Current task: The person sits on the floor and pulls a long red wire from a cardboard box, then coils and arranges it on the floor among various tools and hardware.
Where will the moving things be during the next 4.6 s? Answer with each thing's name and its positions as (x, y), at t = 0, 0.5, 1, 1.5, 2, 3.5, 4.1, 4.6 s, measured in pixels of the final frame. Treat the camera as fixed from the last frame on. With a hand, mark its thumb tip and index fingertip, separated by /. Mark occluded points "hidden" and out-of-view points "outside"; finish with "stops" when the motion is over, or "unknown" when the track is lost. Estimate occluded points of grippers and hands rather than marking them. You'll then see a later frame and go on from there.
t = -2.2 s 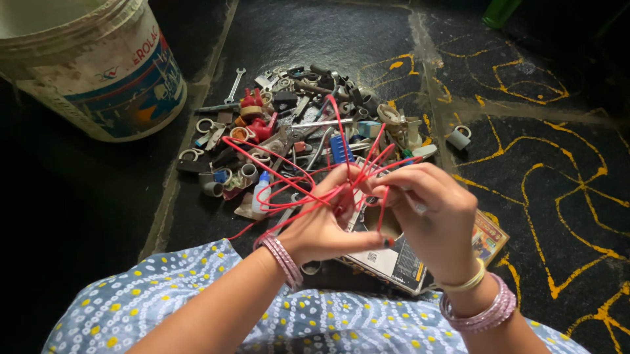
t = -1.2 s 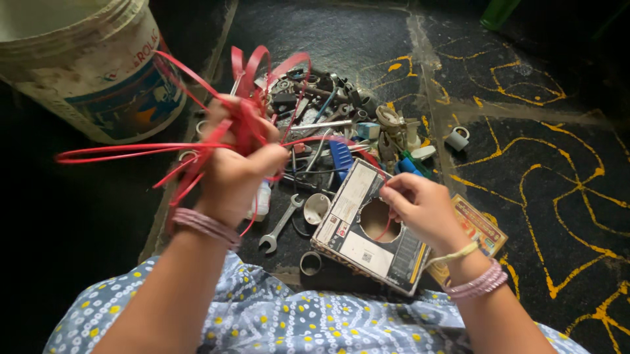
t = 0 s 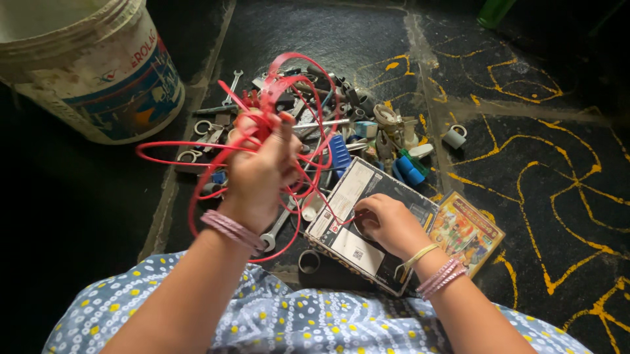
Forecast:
long red wire: (258, 143) (200, 119) (330, 186) (311, 164) (219, 112) (266, 137) (275, 140) (242, 154)
left hand: (287, 118)/(280, 127) (231, 98)/(223, 105) (376, 219)/(365, 195) (348, 171)/(346, 174) (242, 97)/(248, 106) (290, 134)/(287, 134) (303, 144)/(298, 141) (212, 97)/(229, 115)
right hand: (365, 222)/(358, 210) (381, 185)/(382, 184) (407, 161)/(399, 161) (396, 171)/(392, 164) (363, 225)/(368, 222) (496, 138)/(496, 138) (499, 138)/(496, 140) (527, 146)/(522, 148)

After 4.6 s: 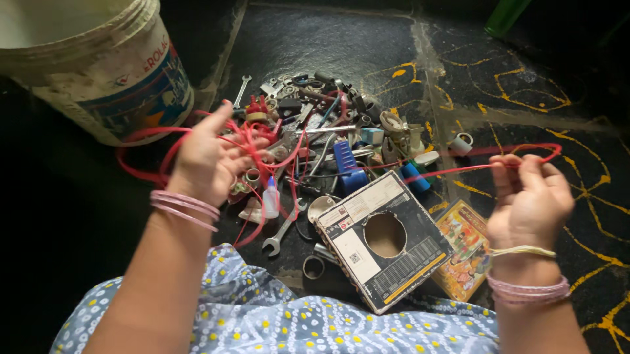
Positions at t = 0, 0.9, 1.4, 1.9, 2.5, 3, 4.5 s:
long red wire: (251, 157) (313, 169) (261, 159) (271, 163) (274, 164) (280, 197) (277, 203)
cardboard wire box with round hole: (383, 241) (383, 241) (383, 240) (491, 129) (501, 124) (386, 189) (370, 187)
left hand: (223, 101)/(238, 119) (338, 183)/(340, 164) (236, 139)/(233, 136) (256, 143)/(245, 143) (295, 160)/(290, 159) (300, 181)/(285, 206) (336, 184)/(333, 174)
right hand: (536, 155)/(530, 158) (347, 223)/(346, 205) (401, 234)/(413, 211) (499, 165)/(561, 165) (488, 168)/(551, 148) (408, 191)/(395, 200) (395, 199)/(431, 161)

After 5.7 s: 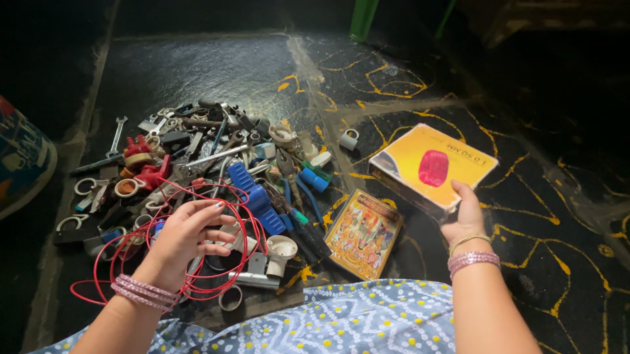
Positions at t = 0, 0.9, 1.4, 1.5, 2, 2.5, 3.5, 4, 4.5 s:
long red wire: (177, 241) (177, 241) (177, 241) (177, 241) (177, 241) (177, 241) (177, 241) (177, 241) (191, 246)
cardboard wire box with round hole: (433, 169) (558, 153) (398, 150) (387, 144) (379, 151) (360, 187) stops
left hand: (215, 205)/(220, 204) (213, 203)/(218, 202) (211, 204)/(217, 204) (211, 203)/(218, 203) (214, 204)/(219, 203) (212, 205)/(213, 204) outside (82, 228)/(76, 239) (145, 265)/(139, 267)
right hand: (455, 180)/(452, 171) (573, 193)/(561, 173) (421, 179)/(406, 158) (404, 177)/(397, 160) (395, 176)/(405, 170) (376, 230)/(380, 203) (397, 203)/(405, 184) (395, 202)/(406, 189) (393, 200)/(401, 190)

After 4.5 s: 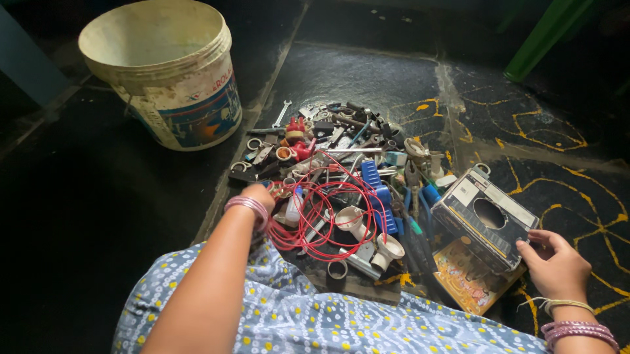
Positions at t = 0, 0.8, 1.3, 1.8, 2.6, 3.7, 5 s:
long red wire: (320, 211) (316, 203) (322, 212) (318, 213) (319, 198) (273, 136) (274, 189)
left hand: (282, 213)/(275, 213) (283, 149)/(292, 139) (329, 210)/(322, 180) (324, 276)/(319, 262) (326, 249)/(324, 249) (277, 127)/(282, 121) (260, 169)/(257, 170)
right hand: (520, 243)/(532, 237) (521, 243)/(531, 236) (523, 242)/(531, 235) (520, 242)/(528, 234) (517, 243)/(520, 238) (517, 245)/(518, 241) (502, 247)/(510, 237)

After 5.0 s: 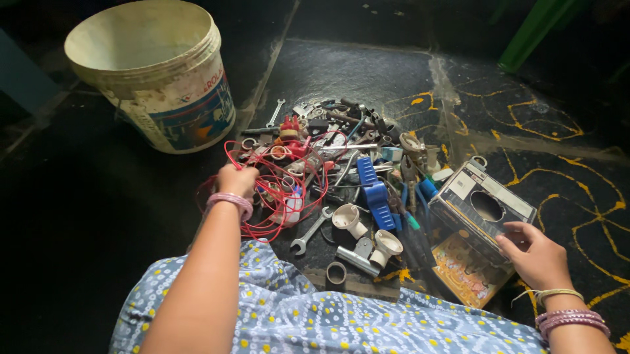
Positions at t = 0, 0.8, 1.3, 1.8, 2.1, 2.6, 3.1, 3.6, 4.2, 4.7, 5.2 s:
long red wire: (268, 192) (279, 198) (295, 171) (338, 184) (348, 210) (346, 209) (366, 226) (361, 223) (363, 224) (357, 226) (364, 228)
left hand: (252, 172)/(249, 174) (267, 183)/(260, 186) (298, 154)/(292, 154) (359, 189)/(353, 185) (390, 253)/(409, 226) (400, 257)/(404, 229) (303, 159)/(322, 136) (239, 135)/(241, 107) (247, 139)/(251, 112) (270, 131)/(264, 121) (329, 151)/(322, 146)
right hand: (499, 239)/(507, 229) (495, 241)/(503, 229) (494, 239)/(500, 225) (472, 213)/(477, 194) (401, 250)/(407, 204) (397, 260)/(389, 244) (496, 212)/(486, 218) (612, 235)/(592, 239) (626, 225)/(587, 240) (492, 215)/(487, 215) (459, 224)/(457, 218)

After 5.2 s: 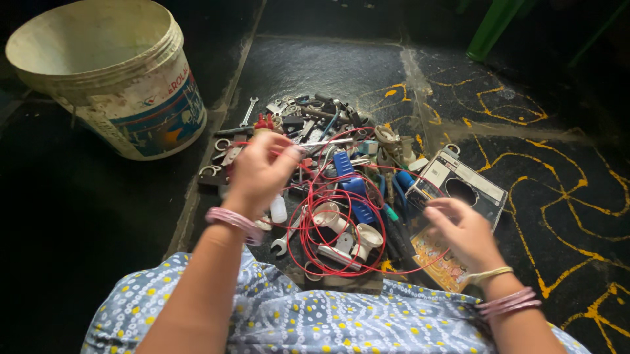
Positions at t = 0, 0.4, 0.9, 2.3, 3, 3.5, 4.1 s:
long red wire: (337, 224) (346, 209) (357, 220) (352, 219) (349, 222) (358, 220) (353, 226)
left hand: (297, 149)/(290, 144) (372, 223)/(379, 199) (333, 210)/(324, 184) (317, 200)/(318, 191) (315, 195)/(317, 192) (356, 234)/(361, 216) (306, 231)/(292, 224)
right hand: (430, 213)/(429, 207) (375, 232)/(371, 219) (442, 210)/(435, 208) (452, 220)/(446, 216) (423, 220)/(434, 208) (366, 243)/(375, 211) (343, 275)/(344, 232)

